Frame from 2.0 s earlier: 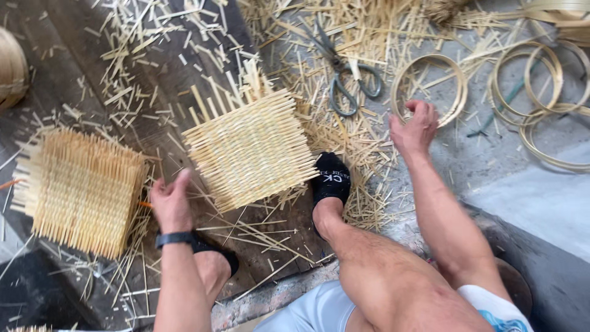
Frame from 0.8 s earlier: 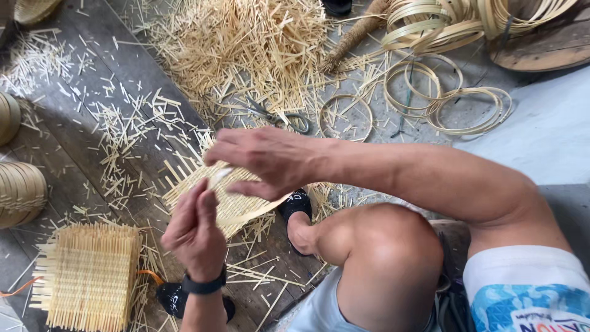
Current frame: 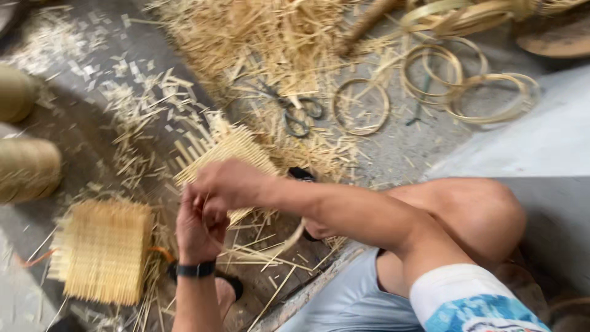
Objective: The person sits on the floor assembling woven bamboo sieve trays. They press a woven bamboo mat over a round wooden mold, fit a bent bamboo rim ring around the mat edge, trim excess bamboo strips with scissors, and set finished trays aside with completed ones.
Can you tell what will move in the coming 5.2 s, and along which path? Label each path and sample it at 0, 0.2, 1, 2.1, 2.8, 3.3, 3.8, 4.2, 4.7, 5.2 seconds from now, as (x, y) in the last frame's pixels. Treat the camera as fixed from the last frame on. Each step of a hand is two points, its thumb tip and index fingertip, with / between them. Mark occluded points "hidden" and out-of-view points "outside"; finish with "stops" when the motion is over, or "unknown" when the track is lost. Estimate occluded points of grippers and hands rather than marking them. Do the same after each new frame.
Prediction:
woven bamboo mat with long uneven strips: (230, 159) (230, 159) (230, 159) (230, 159) (230, 159) (225, 166) (215, 158) (210, 171) (216, 167) (212, 159)
bamboo rim ring: (256, 221) (188, 163) (212, 175) (233, 166) (237, 163) (239, 166) (237, 167) (233, 169) (235, 172) (227, 163)
left hand: (174, 193)/(200, 204) (132, 197)/(152, 196) (158, 177)/(167, 192) (205, 182)/(200, 181) (208, 180)/(202, 179) (211, 183)/(208, 182) (220, 149)/(217, 144) (217, 148)/(220, 149) (221, 153)/(212, 156) (243, 186)/(246, 175)
right hand: (208, 208)/(207, 198) (229, 117)/(221, 134) (228, 125)/(236, 149) (254, 145)/(251, 135) (260, 144)/(259, 136) (263, 145)/(263, 138) (241, 215)/(219, 184) (227, 175)/(214, 159) (224, 122)/(224, 125) (314, 111)/(315, 110)

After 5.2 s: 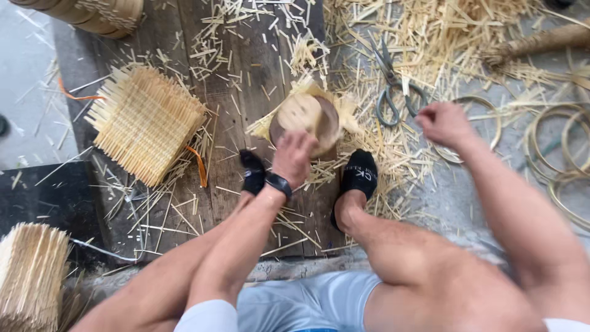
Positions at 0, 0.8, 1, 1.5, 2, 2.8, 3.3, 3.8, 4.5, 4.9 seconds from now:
woven bamboo mat with long uneven strips: (302, 118) (304, 116) (308, 118) (310, 126) (303, 126) (303, 133) (302, 134) (303, 136) hidden hidden
bamboo rim ring: (304, 123) (304, 123) (308, 125) (310, 132) (304, 133) (304, 139) stops
round wooden mold: (303, 120) (302, 97) (303, 99) (308, 106) (306, 101) (304, 112) stops
large metal scissors: (392, 79) (391, 156) (369, 143) (361, 120) (357, 116) (347, 109) (347, 111) (341, 112) (350, 111) (343, 104)
left hand: (304, 153)/(315, 144) (323, 133)/(304, 97) (331, 135)/(294, 104) (329, 150)/(309, 108) (328, 148)/(298, 104) (306, 167)/(323, 125) (323, 159)/(306, 115) (317, 166)/(329, 134) (314, 162)/(310, 122) (303, 170)/(323, 136)
right hand: (417, 119)/(417, 116) (384, 172)/(399, 172) (362, 161)/(379, 149) (371, 131)/(387, 129) (370, 124)/(383, 121) (363, 125)/(379, 112) (362, 130)/(380, 114) (360, 125)/(373, 117) (366, 121)/(380, 117) (361, 128)/(378, 110)

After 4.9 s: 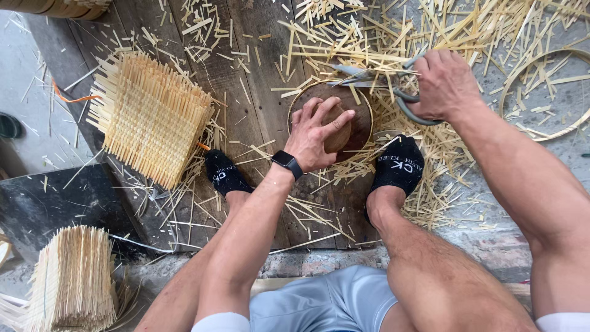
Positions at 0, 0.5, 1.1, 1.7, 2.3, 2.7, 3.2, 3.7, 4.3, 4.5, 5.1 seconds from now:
bamboo rim ring: (330, 122) (333, 126) (348, 126) (345, 128) (340, 117) (338, 118) (339, 116) (326, 132) hidden hidden hidden
round wooden mold: (330, 124) (339, 124) (339, 124) (339, 124) (339, 124) (339, 124) (333, 124) (368, 107) (367, 108) (325, 100) (323, 97)
large metal scissors: (383, 78) (454, 41) (473, 30) stops
left hand: (332, 156)/(356, 117) (324, 112)/(293, 91) (333, 96)/(319, 83) (311, 133)/(310, 135) (316, 157)/(307, 161) (310, 96)/(315, 71) (291, 115)/(294, 116) (291, 132)/(291, 135) (335, 98)/(345, 110) (290, 103)/(285, 94) (157, 124)/(147, 111)
right hand: (403, 97)/(428, 70) (445, 76)/(479, 50) (379, 110)/(385, 104) (378, 134)/(378, 137) (380, 124)/(385, 115) (355, 105)/(345, 73) (326, 154)/(338, 85) (375, 130)/(385, 70) (400, 102)/(377, 76) (358, 106)/(352, 107) (363, 119)/(360, 129)

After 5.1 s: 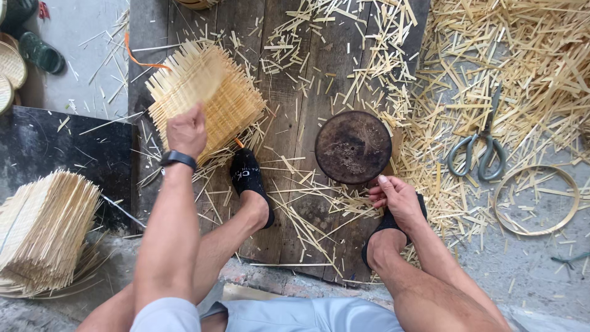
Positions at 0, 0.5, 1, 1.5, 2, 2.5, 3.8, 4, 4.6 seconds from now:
bamboo rim ring: (537, 200) (537, 200) (537, 200) (543, 216) (460, 257) outside (362, 170) (356, 160) (356, 158)
rectangular woven bamboo mat: (189, 81) (357, 149) (359, 153) stops
left hand: (207, 118)/(203, 105) (357, 196)/(358, 171) (313, 154)/(305, 145) (302, 156)/(271, 131) (396, 127)/(406, 134) (396, 164)/(402, 203) (320, 128)/(322, 128) (320, 138)/(317, 131) (318, 137)/(312, 134)
right hand: (382, 177)/(374, 185) (389, 159)/(393, 152) (399, 165)/(405, 158) (489, 223)/(492, 223) (499, 256)/(482, 238) (413, 224)/(422, 214) (406, 155)/(410, 149) (395, 150)/(400, 143) (394, 151)/(398, 145)

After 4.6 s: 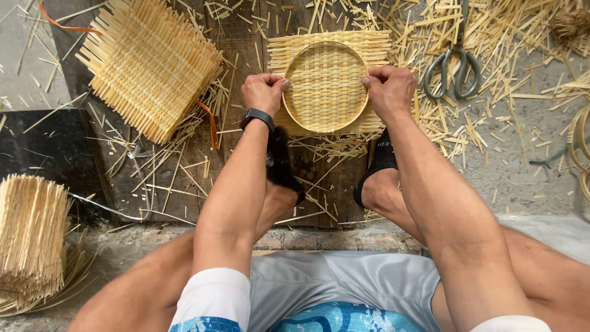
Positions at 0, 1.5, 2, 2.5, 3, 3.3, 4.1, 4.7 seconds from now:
bamboo rim ring: (326, 87) (329, 72) (329, 85) (338, 99) (341, 84) (340, 85) (341, 89) (341, 90)
large metal scissors: (457, 48) (457, 48) (457, 48) (457, 48) (444, 72) (440, 98) (384, 92) (392, 86)
rectangular woven bamboo mat: (328, 83) (330, 81) (329, 90) (331, 94) (334, 89) (336, 90) (337, 92) (336, 96)
left hand: (286, 80)/(279, 79) (323, 46)/(326, 46) (323, 52)/(320, 54) (315, 132)/(325, 119) (351, 106)/(335, 69) (354, 112)/(345, 72) (351, 121)/(345, 78) (337, 130)/(354, 93)
right hand: (366, 79)/(369, 71) (323, 80)/(325, 61) (354, 34)/(346, 39) (454, 95)/(457, 91) (428, 102)/(442, 95) (415, 119)/(422, 123) (390, 113)/(411, 103) (405, 97)/(421, 91)

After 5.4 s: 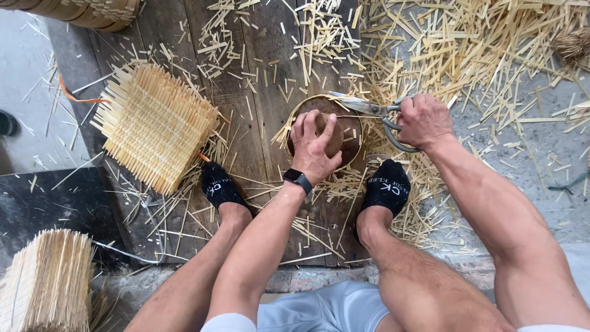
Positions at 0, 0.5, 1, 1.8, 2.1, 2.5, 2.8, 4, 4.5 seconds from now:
bamboo rim ring: (324, 134) (324, 137) (319, 137) (321, 137) (318, 137) (321, 136) (321, 137) (333, 144) (334, 144)
round wooden mold: (324, 134) (325, 137) (320, 137) (321, 137) (319, 137) (322, 137) (320, 138) (334, 147) (334, 147)
large metal scissors: (378, 110) (379, 110) (386, 109) (377, 113) (374, 112) (376, 111) (375, 113) (433, 88) (433, 88)
left hand: (339, 154)/(335, 116) (332, 160)/(346, 125) (343, 148)/(308, 109) (331, 164)/(337, 116) (348, 150)/(312, 109) (335, 164)/(335, 116) (321, 171)/(342, 130) (332, 104)/(325, 104) (302, 147)/(301, 147)
right hand: (403, 113)/(408, 109) (399, 121)/(416, 109) (395, 124)/(416, 105) (389, 128)/(412, 110) (395, 115)/(403, 112) (395, 115)/(408, 107) (404, 118)/(413, 116) (368, 132)/(370, 134) (368, 147)/(367, 148)

